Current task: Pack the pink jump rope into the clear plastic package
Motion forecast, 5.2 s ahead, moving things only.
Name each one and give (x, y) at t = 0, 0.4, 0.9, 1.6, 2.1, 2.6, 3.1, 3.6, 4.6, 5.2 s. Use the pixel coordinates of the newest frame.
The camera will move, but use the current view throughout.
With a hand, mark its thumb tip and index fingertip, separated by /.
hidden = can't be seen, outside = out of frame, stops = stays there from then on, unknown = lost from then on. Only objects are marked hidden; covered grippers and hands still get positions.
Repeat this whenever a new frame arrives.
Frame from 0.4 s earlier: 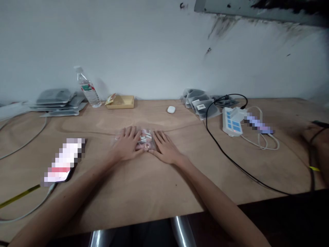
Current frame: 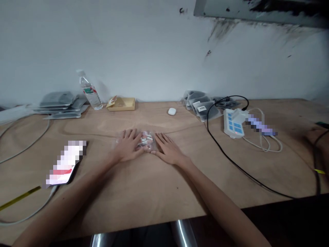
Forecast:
pink beaded jump rope: (142, 141) (152, 145) (153, 144) (153, 144) (154, 143) stops
clear plastic package: (139, 141) (150, 145) (151, 145) (152, 145) (152, 144) stops
left hand: (146, 147)/(142, 134) (137, 139)/(141, 133) (136, 149)/(140, 134) (137, 150)/(140, 135) (139, 151)/(140, 136) (138, 150)/(140, 135) stops
right hand: (151, 151)/(154, 134) (163, 142)/(159, 132) (165, 147)/(161, 133) (167, 146)/(161, 134) (165, 144)/(161, 134) stops

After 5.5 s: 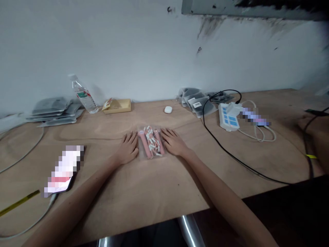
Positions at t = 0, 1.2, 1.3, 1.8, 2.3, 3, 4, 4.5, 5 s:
pink beaded jump rope: (151, 142) (140, 141) (140, 141) (139, 145) (140, 145) (140, 145) (139, 146) (142, 145) (145, 145)
clear plastic package: (150, 143) (138, 141) (138, 140) (139, 145) (140, 145) (139, 145) (139, 145) (141, 145) (142, 146)
left hand: (137, 148)/(139, 136) (143, 143)/(140, 133) (146, 148)/(141, 134) (143, 156)/(144, 136) (143, 156)/(144, 136) (144, 155)/(143, 132) (143, 156)/(144, 136) (146, 155)/(146, 137) (146, 157)/(147, 137)
right hand: (163, 141)/(159, 133) (158, 144)/(158, 143) (157, 147)/(155, 141) (157, 156)/(153, 136) (153, 158)/(151, 137) (157, 150)/(154, 134) (158, 144)/(153, 138) (154, 146)/(152, 139) (156, 143)/(155, 142)

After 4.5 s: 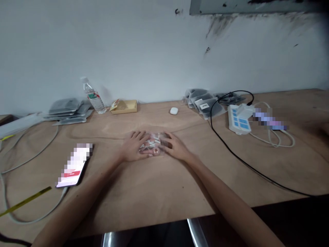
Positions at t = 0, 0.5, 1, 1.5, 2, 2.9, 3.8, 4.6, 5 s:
pink beaded jump rope: (148, 145) (150, 146) (161, 144) (160, 144) (161, 142) (169, 139) (152, 149) (153, 146) (152, 146)
clear plastic package: (146, 145) (147, 146) (149, 144) (146, 143) (144, 139) (141, 133) (148, 122) stops
left hand: (151, 155)/(151, 137) (151, 157)/(152, 137) (149, 157)/(149, 137) (148, 156)/(148, 137) (148, 153)/(146, 135) (136, 140)/(136, 131) (149, 129)/(148, 118) (149, 155)/(149, 140) (149, 155)/(147, 138)
right hand: (159, 146)/(157, 140) (162, 143)/(160, 142) (178, 139)/(174, 131) (166, 152)/(163, 133) (166, 150)/(161, 135) (172, 148)/(169, 136) (156, 160)/(150, 142) (162, 153)/(159, 134) (161, 151)/(159, 133)

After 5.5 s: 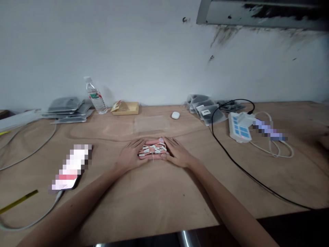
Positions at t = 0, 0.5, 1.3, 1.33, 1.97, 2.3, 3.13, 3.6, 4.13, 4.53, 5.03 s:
pink beaded jump rope: (153, 150) (156, 149) (151, 141) (151, 140) (151, 152) (152, 148) (153, 152) stops
left hand: (150, 158)/(148, 142) (152, 159)/(154, 144) (149, 152)/(151, 147) (151, 153)/(152, 149) (158, 158)/(163, 160) (155, 154)/(158, 156) (156, 156)/(165, 160) (154, 153)/(166, 157) (153, 150)/(165, 154) (154, 152)/(166, 156) (155, 154)/(165, 158)

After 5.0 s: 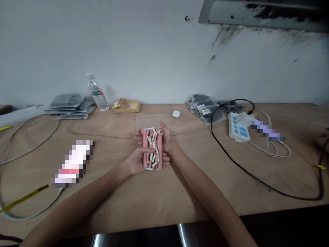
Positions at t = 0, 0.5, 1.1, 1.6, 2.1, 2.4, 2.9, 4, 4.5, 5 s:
pink beaded jump rope: (152, 148) (151, 136) (151, 145) (152, 147) (152, 147) (153, 147) (153, 147) (154, 148) (156, 149) (163, 148)
clear plastic package: (151, 122) (151, 122) (151, 122) (151, 122) (151, 122) (151, 122) (151, 122) (151, 122) (150, 123) (140, 132)
left hand: (155, 150)/(165, 154) (152, 146)/(153, 145) (147, 154)/(151, 141) (150, 152)/(154, 140) (150, 154)/(152, 139) (150, 153)/(150, 138) (150, 152)/(150, 138) (151, 155)/(151, 139) (138, 135)/(137, 128) (136, 134)/(135, 133)
right hand: (159, 121)/(140, 129) (162, 115)/(147, 119) (160, 149)/(156, 137) (160, 156)/(160, 134) (161, 156)/(160, 137) (160, 155)/(160, 136) (160, 154)/(159, 136) (158, 158)/(155, 138) (162, 158)/(155, 141) (166, 159)/(161, 141)

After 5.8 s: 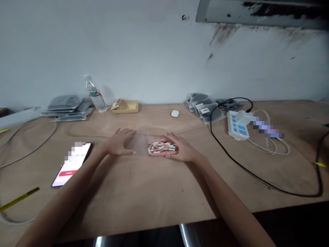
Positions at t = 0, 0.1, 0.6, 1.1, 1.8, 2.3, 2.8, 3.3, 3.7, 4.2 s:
pink beaded jump rope: (163, 148) (163, 147) (163, 147) (163, 146) (162, 144) (162, 144) (161, 145) (155, 147) (156, 146) (151, 147)
clear plastic package: (137, 143) (138, 144) (143, 145) (139, 142) (142, 143) (142, 144) (143, 144) (148, 146) (151, 145) (148, 147)
left hand: (134, 153)/(137, 132) (137, 156)/(139, 133) (142, 157)/(143, 133) (137, 154)/(137, 133) (140, 156)/(140, 134) (142, 156)/(141, 134) (142, 155)/(141, 134) (145, 160)/(146, 136) (143, 156)/(144, 134) (145, 159)/(145, 137)

